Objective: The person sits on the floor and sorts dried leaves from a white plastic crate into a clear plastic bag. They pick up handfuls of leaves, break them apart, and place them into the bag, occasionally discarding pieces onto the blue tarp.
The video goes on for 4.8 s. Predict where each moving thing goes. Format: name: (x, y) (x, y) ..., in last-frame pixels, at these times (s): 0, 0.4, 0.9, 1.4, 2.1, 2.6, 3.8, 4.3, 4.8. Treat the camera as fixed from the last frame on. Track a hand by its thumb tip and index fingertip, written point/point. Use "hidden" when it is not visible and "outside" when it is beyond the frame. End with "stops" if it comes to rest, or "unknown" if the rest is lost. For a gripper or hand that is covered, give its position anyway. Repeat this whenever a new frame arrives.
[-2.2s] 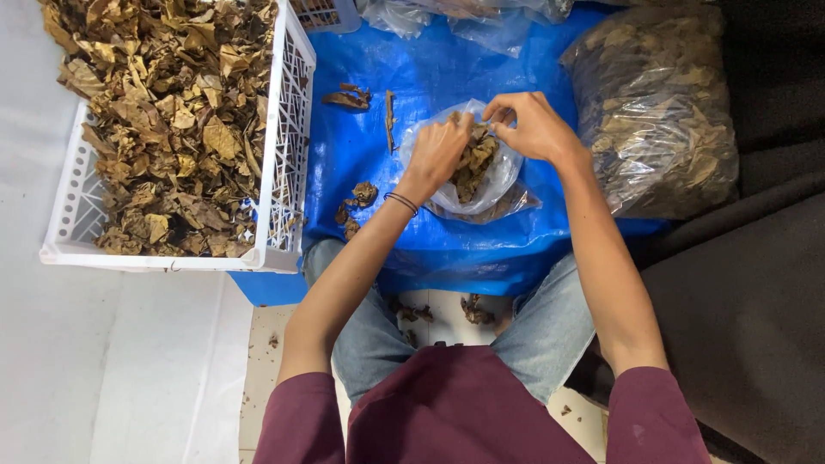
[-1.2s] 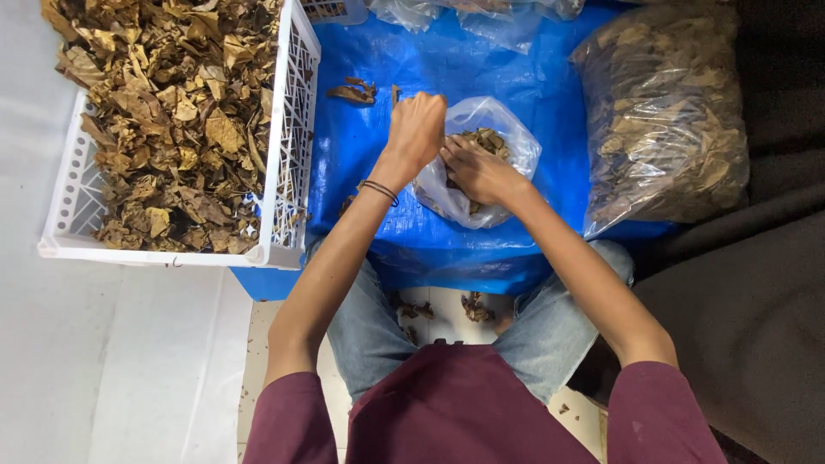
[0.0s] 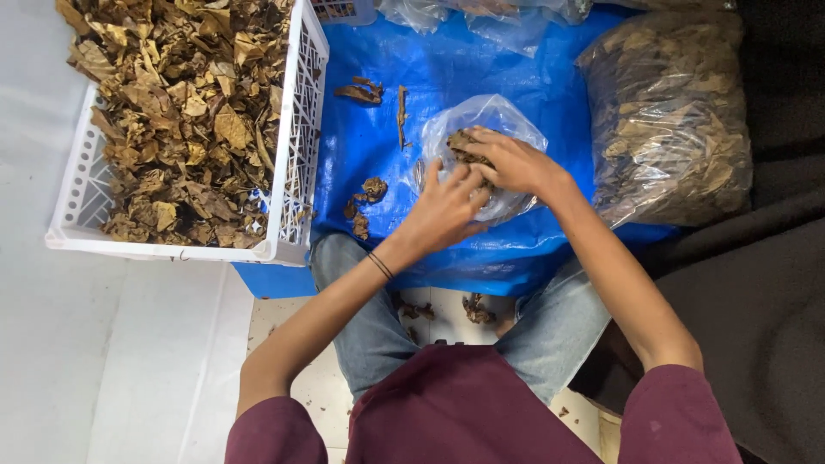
left hand: (479, 223)/(484, 189) (471, 216)/(479, 219) (485, 216)/(480, 194) (437, 176)/(430, 142) (440, 180)/(431, 131) (413, 166)/(396, 147) (148, 214)/(110, 194) (149, 226)/(131, 196) (164, 226)/(148, 198)
right hand: (476, 170)/(463, 148) (470, 200)/(448, 148) (466, 194)/(451, 141) (469, 202)/(444, 171) (479, 203)/(458, 188) (461, 178)/(455, 168) (210, 163)/(163, 134) (233, 149)/(207, 131) (222, 159)/(207, 158)

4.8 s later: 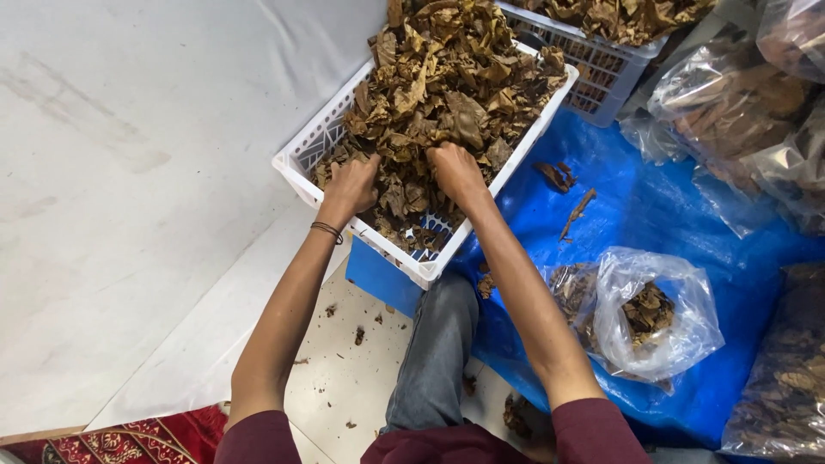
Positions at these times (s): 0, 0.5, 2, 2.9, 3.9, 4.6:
handful of dried leaves: hidden hidden (374, 173) (406, 154) (666, 223) (783, 265)
handful of dried leaves with stem: hidden hidden (415, 171) (445, 150) (767, 286) (686, 314)
left hand: (369, 191)/(373, 164) (382, 194)/(379, 161) (366, 175)/(379, 168) (397, 171)/(408, 155) (652, 217)/(673, 215) (734, 276)/(770, 283)
right hand: (440, 168)/(430, 160) (425, 202)/(414, 186) (431, 174)/(411, 171) (466, 158)/(443, 148) (761, 320)/(754, 284) (690, 341)/(663, 323)

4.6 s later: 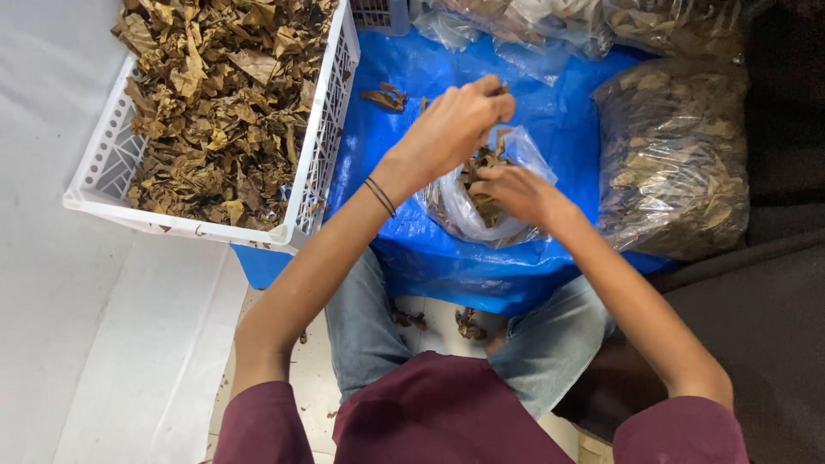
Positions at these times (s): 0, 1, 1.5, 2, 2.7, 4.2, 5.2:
handful of dried leaves: (499, 98) (529, 146) (515, 178) hidden hidden hidden hidden
handful of dried leaves with stem: (487, 174) (506, 196) hidden hidden hidden hidden hidden
left hand: (477, 124)/(497, 117) (521, 160)/(536, 154) (508, 192)/(520, 163) (462, 190)/(453, 150) (452, 183)/(455, 147) (146, 201)/(126, 183) (202, 227)/(204, 207)
right hand: (498, 194)/(476, 190) (516, 214)/(507, 210) (529, 193)/(527, 184) (482, 218)/(471, 182) (485, 228)/(457, 199) (227, 161)/(216, 154) (238, 190)/(240, 196)

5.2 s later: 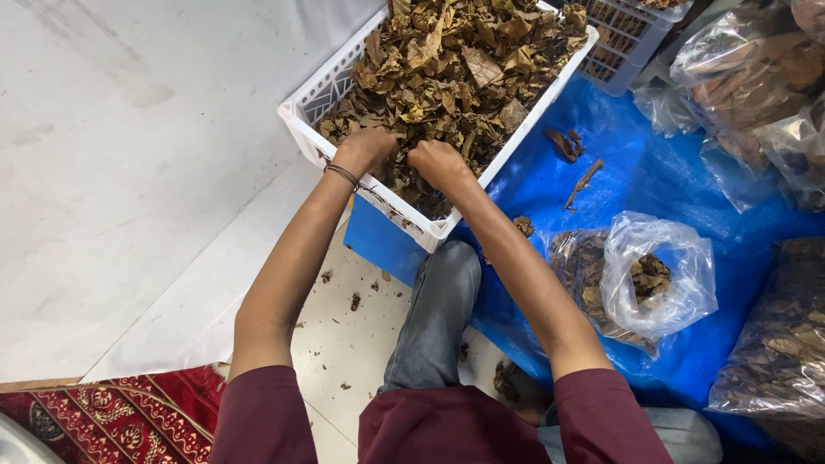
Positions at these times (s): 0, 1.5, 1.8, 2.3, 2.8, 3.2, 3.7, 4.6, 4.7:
handful of dried leaves: (391, 150) (396, 140) (405, 133) (472, 125) (643, 174) (785, 279) (784, 316) (719, 306) (702, 308)
handful of dried leaf scraps: (414, 162) (429, 154) (445, 147) (532, 125) (721, 190) (805, 288) (782, 304) (739, 297) (713, 312)
left hand: (375, 179)/(386, 163) (384, 146)/(390, 143) (390, 143)/(396, 134) (449, 127)/(463, 123) (626, 178)/(645, 171) (756, 268)/(788, 271) (753, 319)/(796, 312) (713, 310)/(748, 288) (689, 311)/(726, 290)
right hand: (424, 165)/(423, 170) (441, 163)/(430, 163) (456, 152)/(445, 151) (539, 135)/(521, 122) (734, 205)/(729, 183) (810, 302)/(815, 280) (786, 324)/(785, 317) (742, 329)/(749, 278) (754, 329)/(752, 292)

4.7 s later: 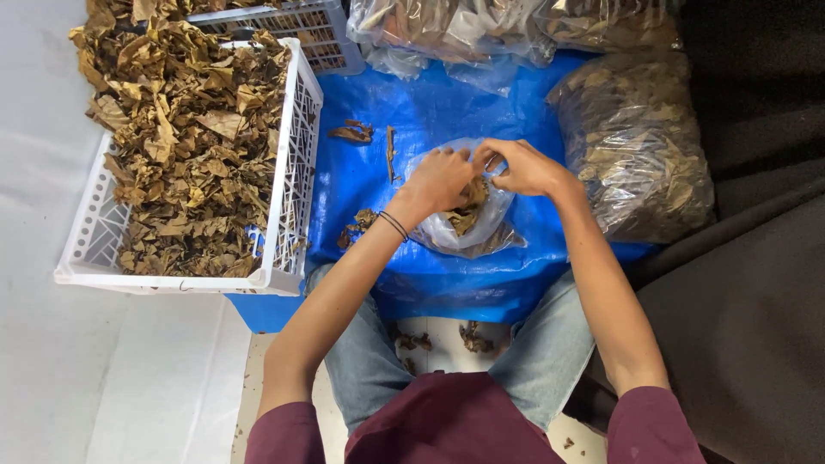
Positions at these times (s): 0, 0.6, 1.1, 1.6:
left hand: (465, 197)/(473, 163) (448, 195)/(430, 141) (428, 190)/(421, 173) (414, 183)/(413, 180)
right hand: (495, 181)/(476, 156) (454, 214)/(451, 162) (452, 237)/(433, 210) (456, 215)/(433, 213)

